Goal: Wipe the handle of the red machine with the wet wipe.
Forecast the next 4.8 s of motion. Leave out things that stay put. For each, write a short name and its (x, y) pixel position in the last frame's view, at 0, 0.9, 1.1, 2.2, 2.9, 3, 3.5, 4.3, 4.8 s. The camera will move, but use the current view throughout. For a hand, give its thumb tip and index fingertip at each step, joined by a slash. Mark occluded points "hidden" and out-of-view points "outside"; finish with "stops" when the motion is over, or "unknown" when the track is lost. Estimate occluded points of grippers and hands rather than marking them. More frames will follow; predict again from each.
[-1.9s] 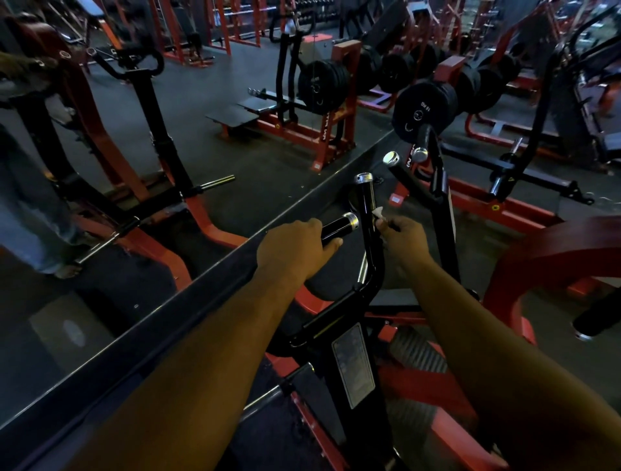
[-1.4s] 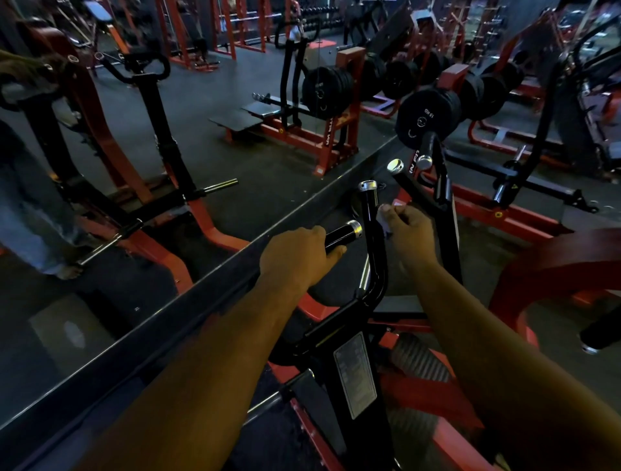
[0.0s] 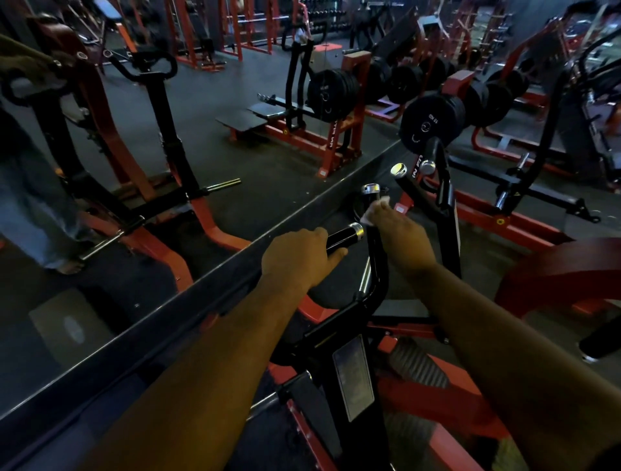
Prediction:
white wet wipe: (375, 212) (373, 264) (379, 284) (290, 267) (274, 336) (290, 356) (267, 342) (307, 242) (333, 248)
left hand: (344, 246)/(315, 242) (343, 246)/(316, 242) (342, 248)/(316, 241) (263, 322)/(245, 274) (221, 318)/(227, 288) (236, 318)/(238, 282) (253, 287)/(260, 260) (274, 290)/(269, 255) (273, 296)/(264, 257)
right hand: (381, 225)/(368, 212) (376, 287)/(364, 277) (386, 303)/(368, 288) (275, 305)/(260, 281) (264, 382)/(252, 359) (291, 390)/(272, 376) (277, 366)/(268, 331) (290, 276)/(275, 257) (320, 272)/(307, 244)

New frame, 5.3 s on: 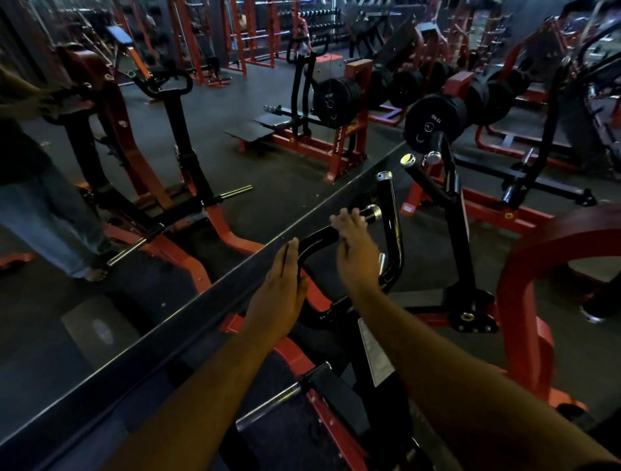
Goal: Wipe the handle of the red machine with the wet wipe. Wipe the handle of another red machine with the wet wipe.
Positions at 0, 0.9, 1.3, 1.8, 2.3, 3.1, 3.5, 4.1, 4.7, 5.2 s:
white wet wipe: (345, 219) (306, 261) (328, 328) (392, 279) (385, 180) (384, 192) (392, 254) (488, 363) outside hidden
left hand: (307, 275)/(293, 237) (263, 270)/(260, 238) (295, 264)/(294, 238) (337, 252)/(327, 214) (361, 230)/(343, 215) (363, 226)/(343, 213) (363, 229)/(343, 215) (442, 316)/(434, 272) outside unknown
right hand: (343, 241)/(332, 218) (291, 287)/(282, 268) (330, 350)/(312, 339) (385, 295)/(373, 279) (395, 184)/(387, 169) (390, 201)/(377, 196) (398, 267)/(385, 259) (490, 368)/(488, 359) outside unknown

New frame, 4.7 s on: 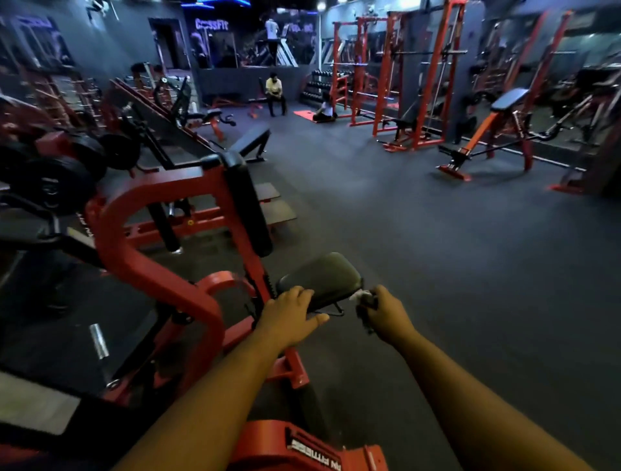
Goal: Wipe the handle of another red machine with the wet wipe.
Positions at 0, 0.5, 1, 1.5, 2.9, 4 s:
white wet wipe: (360, 296) (451, 267) (465, 224) (432, 202) (283, 168) (174, 174)
left hand: (327, 314)/(311, 289) (436, 275)/(417, 255) (451, 227)/(434, 217) (425, 207)/(407, 201) (288, 171)/(274, 174) (182, 179)/(168, 187)
right hand: (362, 303)/(367, 299) (457, 268)/(462, 273) (472, 224)/(474, 229) (437, 201)/(436, 203) (285, 167)/(284, 167) (175, 174)/(176, 174)

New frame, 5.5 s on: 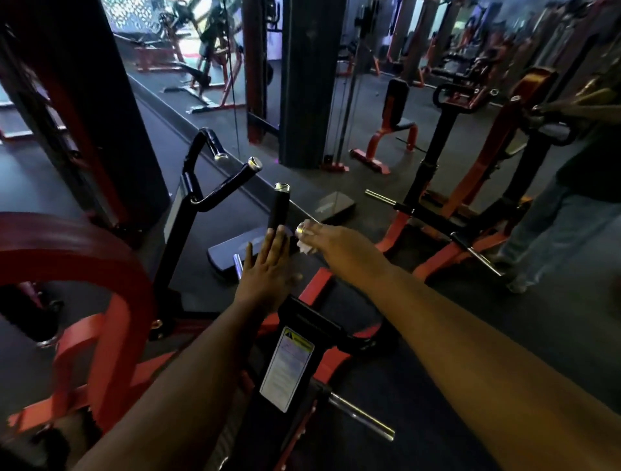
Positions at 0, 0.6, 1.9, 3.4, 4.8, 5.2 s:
white wet wipe: (305, 242) (305, 237) (359, 343) (342, 336) (402, 286) (364, 233)
left hand: (299, 275)/(285, 235) (295, 272)/(283, 236) (320, 299)/(317, 271) (319, 300)/(318, 274) (317, 303)/(319, 280) (319, 303)/(323, 279)
right hand: (324, 246)/(299, 232) (324, 238)/(300, 219) (369, 361)/(351, 343) (350, 351)/(336, 327) (414, 300)/(405, 279) (383, 247)/(370, 225)

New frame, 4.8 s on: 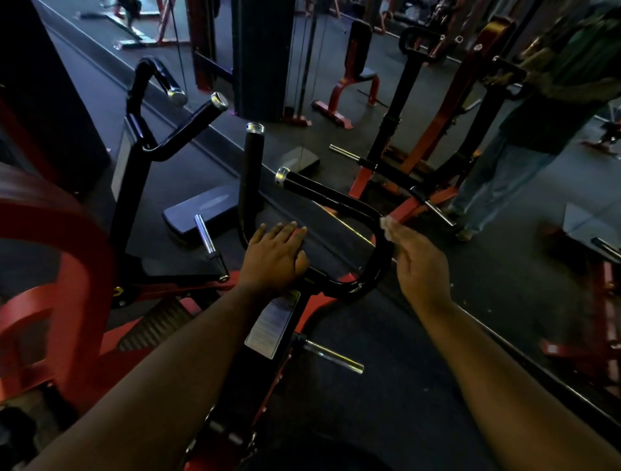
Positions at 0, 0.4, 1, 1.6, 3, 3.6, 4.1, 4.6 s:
white wet wipe: (387, 229) (351, 175) (368, 214) (381, 234) (237, 137) (233, 145) (227, 173) (256, 252)
left hand: (300, 254)/(299, 231) (302, 253)/(304, 229) (303, 252)/(302, 231) (300, 255)/(299, 235) (250, 273)/(253, 239) (262, 282)/(255, 239) (261, 303)/(255, 262) (240, 309)/(242, 278)
right hand: (399, 243)/(390, 222) (371, 189)/(358, 167) (385, 235)/(359, 216) (392, 254)/(377, 231) (245, 142)/(241, 131) (249, 145)/(238, 137) (243, 181)/(229, 173) (271, 265)/(249, 265)

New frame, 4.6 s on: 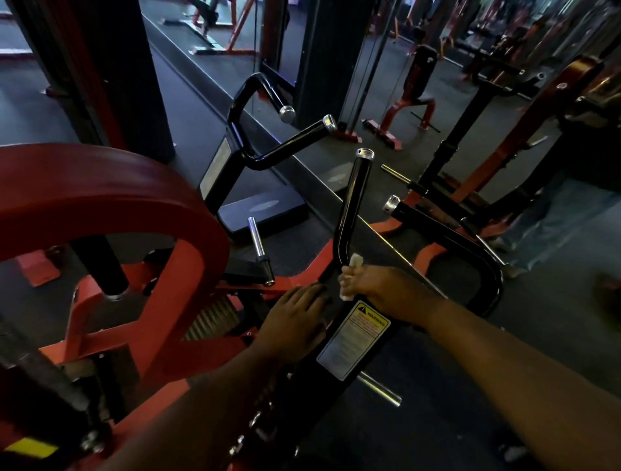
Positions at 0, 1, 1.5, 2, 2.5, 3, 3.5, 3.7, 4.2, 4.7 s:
white wet wipe: (351, 274) (360, 156) (350, 159) (348, 174) (367, 166) (349, 233) (353, 270) (369, 248) (414, 315) (480, 283)
left hand: (324, 326)/(328, 296) (349, 273)/(347, 241) (347, 295)/(344, 258) (349, 300)/(344, 259) (349, 304)/(342, 262) (345, 317)/(346, 268) (327, 298)/(326, 254) (339, 286)/(337, 244) (386, 293)/(384, 258) (408, 298)/(393, 265)
right hand: (364, 289)/(343, 286) (358, 184)/(351, 180) (353, 173)/(342, 170) (355, 186)/(343, 177) (362, 181)/(356, 156) (352, 241)/(343, 227) (364, 286)/(342, 277) (375, 255)/(360, 246) (437, 332)/(414, 309) (496, 290)/(478, 279)

